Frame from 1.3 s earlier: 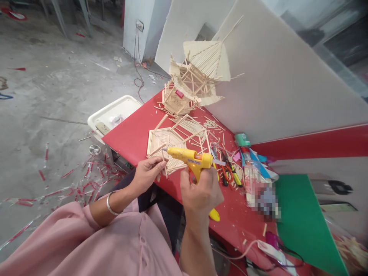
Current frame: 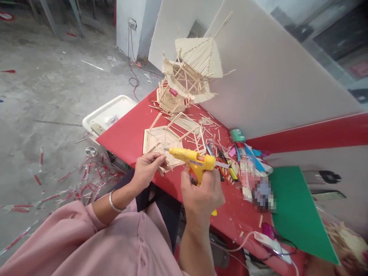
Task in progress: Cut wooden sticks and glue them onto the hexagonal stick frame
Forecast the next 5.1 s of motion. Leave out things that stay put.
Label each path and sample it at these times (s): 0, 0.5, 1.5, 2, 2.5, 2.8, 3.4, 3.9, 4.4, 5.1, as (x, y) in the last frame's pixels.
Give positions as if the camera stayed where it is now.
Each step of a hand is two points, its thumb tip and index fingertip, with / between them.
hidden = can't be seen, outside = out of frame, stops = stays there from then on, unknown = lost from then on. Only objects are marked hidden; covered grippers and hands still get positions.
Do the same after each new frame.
yellow hot glue gun: (195, 161) (210, 187) (209, 187) (211, 188) (221, 186) (224, 195) (229, 202) stops
short wooden stick: (153, 150) (155, 148) (155, 147) (155, 146) (155, 147) (155, 146) (155, 146) (150, 145) (162, 154) (166, 157)
left hand: (168, 155)/(166, 163) (169, 153)/(167, 160) (169, 153)/(168, 159) (169, 152)/(167, 159) (169, 152)/(167, 159) (170, 152)/(168, 159) (168, 152)/(168, 158) (154, 149)/(151, 143) (162, 156)/(162, 153) (165, 156)/(163, 156)
right hand: (191, 167)/(200, 166) (207, 188)/(218, 185) (207, 189)/(217, 182) (205, 188)/(216, 185) (209, 189)/(214, 191) (220, 197)/(219, 203) (189, 179)/(192, 176) (173, 167)/(180, 170) (178, 170)/(175, 171) (177, 156)/(170, 164)

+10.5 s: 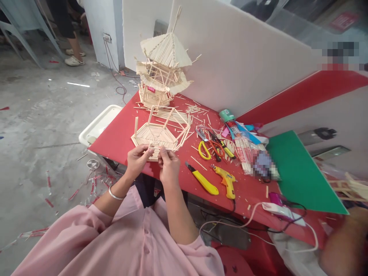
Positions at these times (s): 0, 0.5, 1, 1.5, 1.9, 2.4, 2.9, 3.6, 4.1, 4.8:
short wooden stick: (154, 149) (154, 149) (148, 148) (140, 146) (136, 142) stops
left hand: (153, 149)/(153, 149) (154, 151)/(153, 147) (153, 153)/(151, 148) (145, 147)/(144, 146) (141, 149)/(137, 144) (184, 180)/(186, 180) (186, 163)/(189, 162) (188, 163)/(191, 158) (191, 163)/(193, 153) (187, 163)/(189, 155)
right hand: (162, 146)/(160, 157) (163, 146)/(159, 154) (165, 158)/(161, 159) (173, 171)/(168, 170) (179, 177)/(175, 172) (192, 174)/(188, 169) (197, 146)/(193, 146) (194, 133)/(190, 133) (187, 122)/(183, 122) (183, 125)/(184, 124)

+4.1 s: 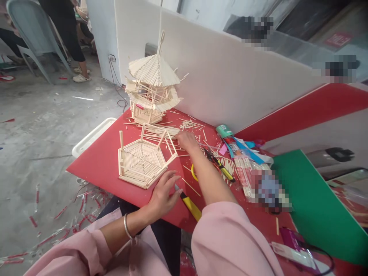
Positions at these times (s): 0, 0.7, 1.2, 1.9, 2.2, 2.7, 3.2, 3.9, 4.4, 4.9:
long wooden stick: hidden hidden (190, 140) (120, 191) (128, 174) (133, 174) (133, 172) (133, 170) (135, 171) (135, 174)
left hand: (179, 189)/(181, 177) (174, 188)/(177, 179) (177, 191)/(182, 186) (113, 203)/(121, 196) (108, 175)/(116, 174) (114, 170)/(119, 172) (115, 168)/(119, 171) (116, 168)/(118, 166) (115, 165)/(120, 165) (110, 168)/(115, 169)
right hand: (180, 138)/(176, 138) (175, 142)/(177, 140) (196, 143)/(192, 140) (144, 226)/(140, 219) (167, 215)/(164, 207) (151, 180)/(153, 168) (149, 174)/(149, 168) (151, 175)/(150, 170) (152, 176)/(151, 170) (153, 181)/(155, 168)

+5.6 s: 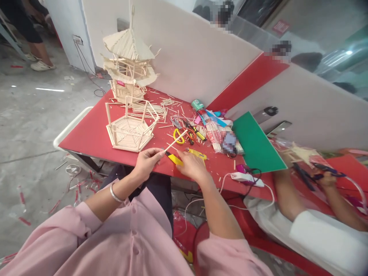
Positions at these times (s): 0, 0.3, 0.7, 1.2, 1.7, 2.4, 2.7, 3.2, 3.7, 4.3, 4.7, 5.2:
long wooden stick: (175, 142) (181, 131) (185, 124) (187, 123) (185, 133) (183, 138) (188, 142) (189, 148) (186, 151) (183, 152) (181, 151) (210, 123)
black and yellow snips: (196, 133) (195, 129) (196, 129) (225, 116) (207, 154) (193, 166) (178, 169) (175, 167) (171, 167) (170, 166) (173, 170) (207, 149)
left hand: (167, 151)/(164, 153) (174, 140)/(171, 143) (180, 132)/(176, 137) (182, 134)/(178, 138) (176, 149)/(170, 148) (172, 152)/(168, 152) (172, 155)/(170, 156) (168, 156)/(168, 160) (165, 157)/(168, 160) (167, 159)/(163, 168) (163, 156)/(164, 160) (177, 135)/(178, 138)
right hand: (177, 157)/(177, 150) (195, 134)/(195, 131) (197, 133)/(196, 131) (212, 125)/(217, 124) (185, 163)/(186, 159) (175, 185)/(175, 167) (176, 183)/(177, 161) (177, 180)/(178, 158) (170, 178)/(167, 163) (171, 181)/(167, 164) (171, 188)/(168, 175) (202, 162)/(206, 154)

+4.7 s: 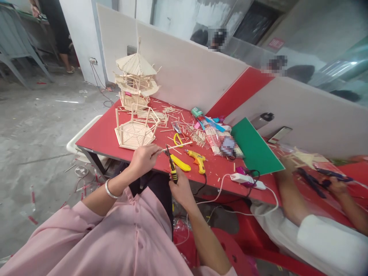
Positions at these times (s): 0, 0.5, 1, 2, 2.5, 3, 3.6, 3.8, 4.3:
long wooden stick: (178, 146) (205, 125) (189, 140) hidden hidden hidden hidden hidden hidden
short cut stick piece: hidden (174, 136) (170, 135) (156, 148) (153, 147) (155, 150) (152, 153) (150, 155) (148, 157)
black and yellow snips: (171, 164) (201, 146) (195, 152) (166, 131) stops
yellow utility knife: (181, 163) (181, 163) (181, 163) (181, 163) (181, 163) (181, 163) (176, 159) (166, 165) (166, 166)
left hand: (162, 151)/(163, 155) (176, 136)/(177, 139) (173, 133)/(170, 147) (158, 148)/(161, 153) (155, 149)/(155, 153) (158, 150)/(157, 154) (154, 152)/(155, 155) (154, 153)/(155, 156) (154, 158)/(151, 166)
right hand: (171, 183)/(167, 171) (199, 161)/(202, 153) (204, 159)/(202, 149) (175, 128)/(180, 128) (182, 139)/(185, 134) (185, 134)/(186, 128) (175, 166)/(175, 155) (168, 170)/(168, 158) (167, 172)/(166, 157)

